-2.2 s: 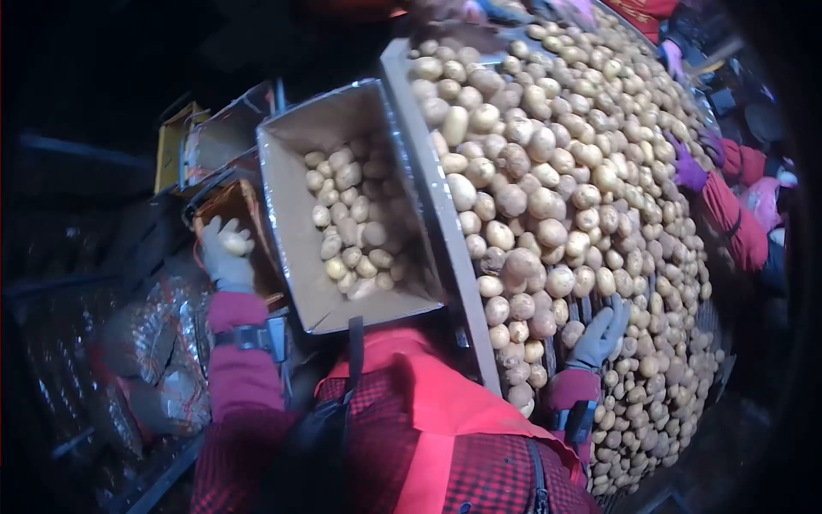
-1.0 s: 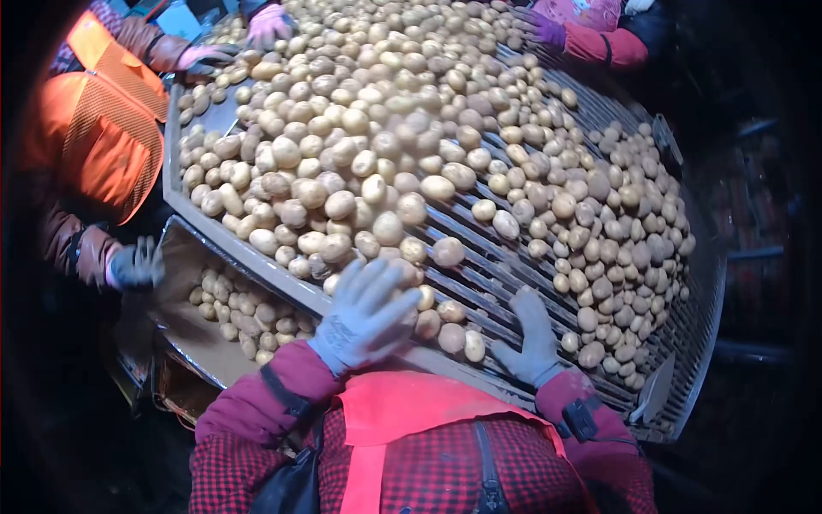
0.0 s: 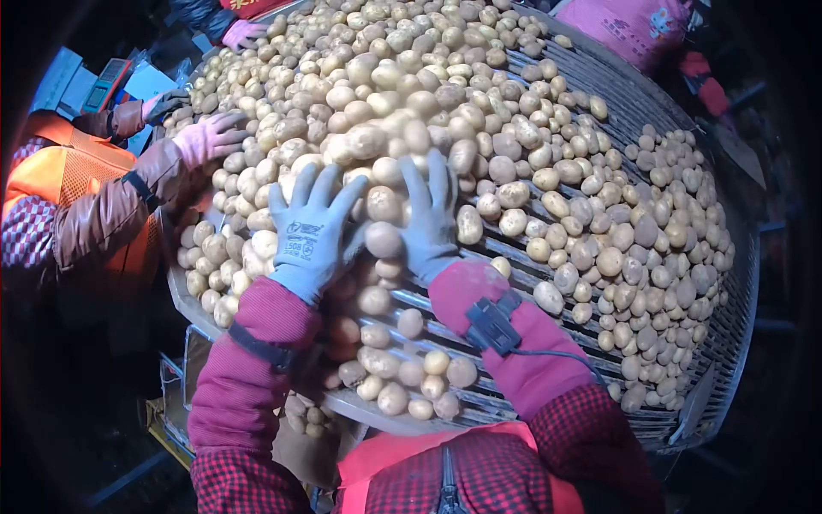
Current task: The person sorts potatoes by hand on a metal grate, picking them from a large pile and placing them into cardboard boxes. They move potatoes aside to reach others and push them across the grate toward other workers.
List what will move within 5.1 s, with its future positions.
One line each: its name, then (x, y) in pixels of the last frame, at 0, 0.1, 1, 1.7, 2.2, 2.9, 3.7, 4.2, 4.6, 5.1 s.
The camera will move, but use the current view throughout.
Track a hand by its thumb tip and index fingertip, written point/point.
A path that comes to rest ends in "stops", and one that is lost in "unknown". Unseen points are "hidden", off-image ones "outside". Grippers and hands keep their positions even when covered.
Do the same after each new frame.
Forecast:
pile of potatoes: (411, 154) (407, 145) (509, 148) (539, 187) (496, 156) (516, 157) (596, 219) (653, 240) (600, 224) (580, 213)
left hand: (364, 227)/(361, 179) (348, 210)/(340, 164) (317, 181)/(304, 150) (330, 193)/(315, 160) (325, 192)/(311, 163) (322, 190)/(308, 163) (323, 193)/(309, 163) (395, 221)/(369, 188) (380, 221)/(358, 190) (391, 222)/(368, 190)
right hand: (386, 220)/(399, 163) (377, 201)/(384, 142) (677, 290)/(700, 273) (581, 237)/(615, 216) (411, 230)/(417, 178) (616, 172)/(623, 168) (544, 345)/(550, 304) (730, 299)/(735, 291) (719, 265)/(720, 254) (688, 232)/(681, 227)

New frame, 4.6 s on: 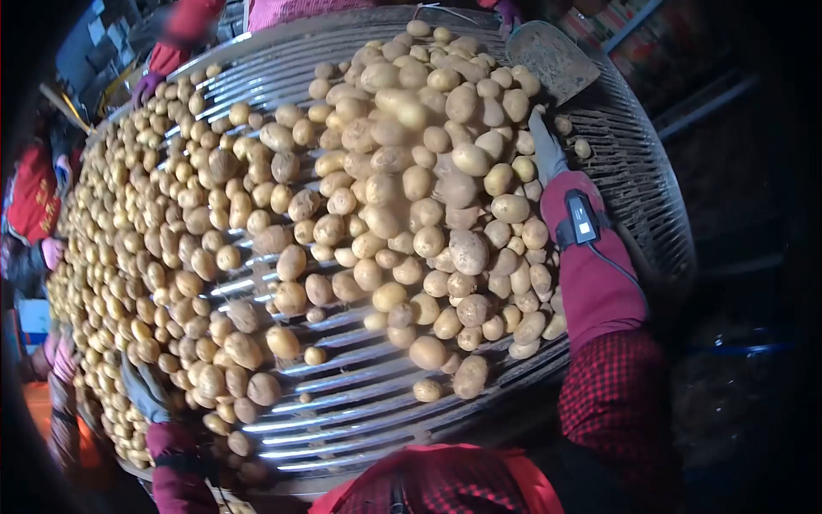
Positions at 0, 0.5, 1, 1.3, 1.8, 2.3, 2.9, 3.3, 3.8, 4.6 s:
pile of potatoes: (295, 225) (266, 233) (221, 256) (230, 256) (263, 270) (262, 266) (257, 285) (231, 295) (205, 307) (190, 329)
right hand: (521, 124)/(519, 112) (407, 138)/(407, 136) (199, 256)/(214, 203) (298, 342)/(275, 291) (561, 196)/(559, 180) (357, 273)/(357, 227) (586, 291)/(590, 274) (491, 293)/(504, 262) (261, 240)/(260, 190) (184, 360)/(162, 302)

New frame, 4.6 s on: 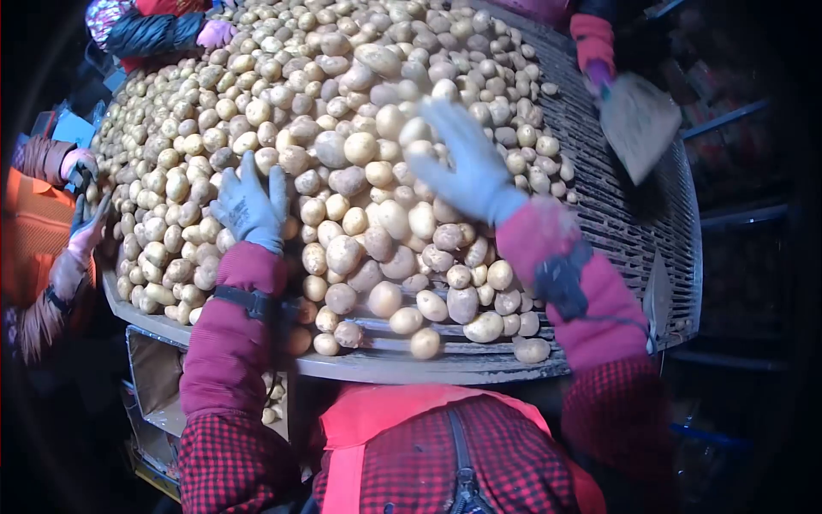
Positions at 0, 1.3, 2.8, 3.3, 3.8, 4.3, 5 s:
pile of potatoes: (347, 167) (321, 128) (278, 78) stops
left hand: (278, 171)/(247, 154) (334, 158)/(339, 122) (348, 46)/(354, 35) (332, 51)/(333, 39) stops
right hand: (413, 161)/(422, 107) (407, 153)/(416, 119) (387, 122)/(350, 127) stops

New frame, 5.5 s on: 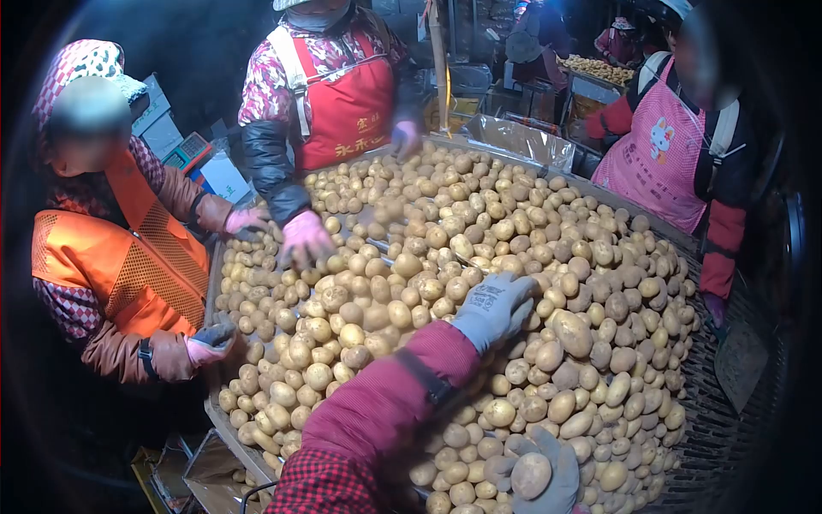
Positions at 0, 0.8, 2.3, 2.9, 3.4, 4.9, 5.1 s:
left hand: (531, 305)/(533, 289) (529, 304)/(532, 287) (421, 398)/(428, 357) (400, 296)/(407, 267) (398, 397)/(396, 371) (376, 317)/(375, 291) (376, 313)/(376, 290)
right hand: (553, 432)/(528, 415) (554, 448)/(530, 430) (527, 473)/(547, 428) (569, 446)/(530, 422) (564, 452)/(527, 428) (565, 447)/(525, 422) (562, 447)/(522, 423)

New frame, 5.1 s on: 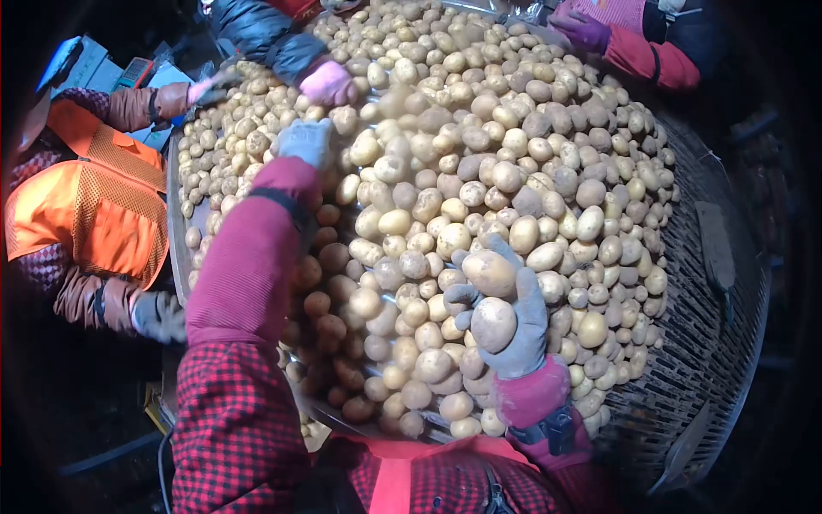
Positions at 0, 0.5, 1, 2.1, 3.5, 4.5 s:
round brown potato: (493, 324) (503, 323) (507, 319) (438, 392) hidden hidden
large oval tan potato: (489, 272) (504, 272) (508, 268) (420, 346) hidden hidden
blemished yellow potato: hidden (371, 203) (471, 294) hidden hidden hidden
left hand: (326, 153)/(324, 130) (378, 215)/(376, 177) (356, 251)/(338, 201) (455, 414)/(409, 345) (234, 429)/(222, 409) (286, 338)/(278, 320)
right hand: (532, 268)/(484, 242) (539, 288)/(503, 254) (467, 323)/(529, 262) (411, 392)/(429, 318) (278, 461)/(278, 442) (438, 428)/(421, 400)

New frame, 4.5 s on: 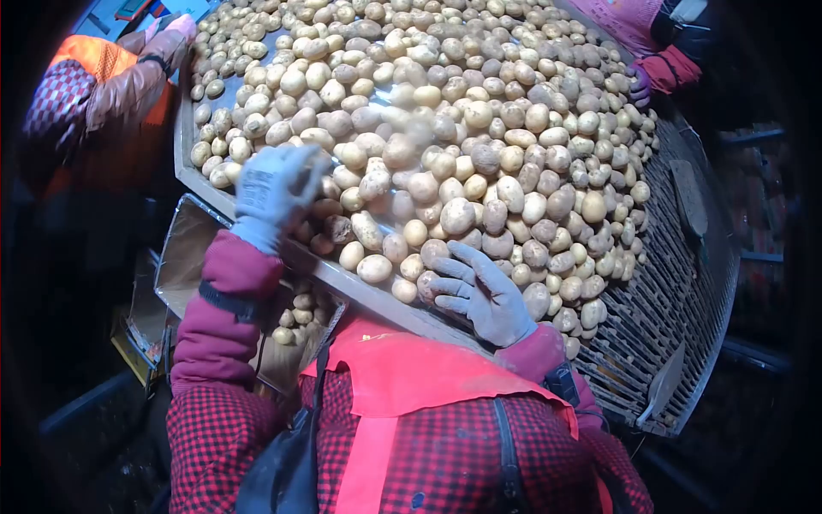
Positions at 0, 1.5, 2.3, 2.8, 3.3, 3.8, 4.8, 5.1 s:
small round yellow potato: hidden (237, 360) (262, 435) (129, 398) hidden hidden hidden hidden
left hand: (323, 165)/(318, 146) (247, 354)/(220, 349) (267, 433)/(249, 433) (132, 395)/(133, 401) (345, 223)/(338, 175) (380, 153)/(388, 109) (480, 237)/(498, 202) (448, 219)/(476, 183)
right hand: (476, 265)/(450, 248) (457, 252)/(421, 236) (356, 287)/(336, 279) (325, 303)/(322, 308) (475, 273)/(441, 254) (549, 270)/(518, 245) (520, 238)/(489, 225) (521, 209)/(479, 191)

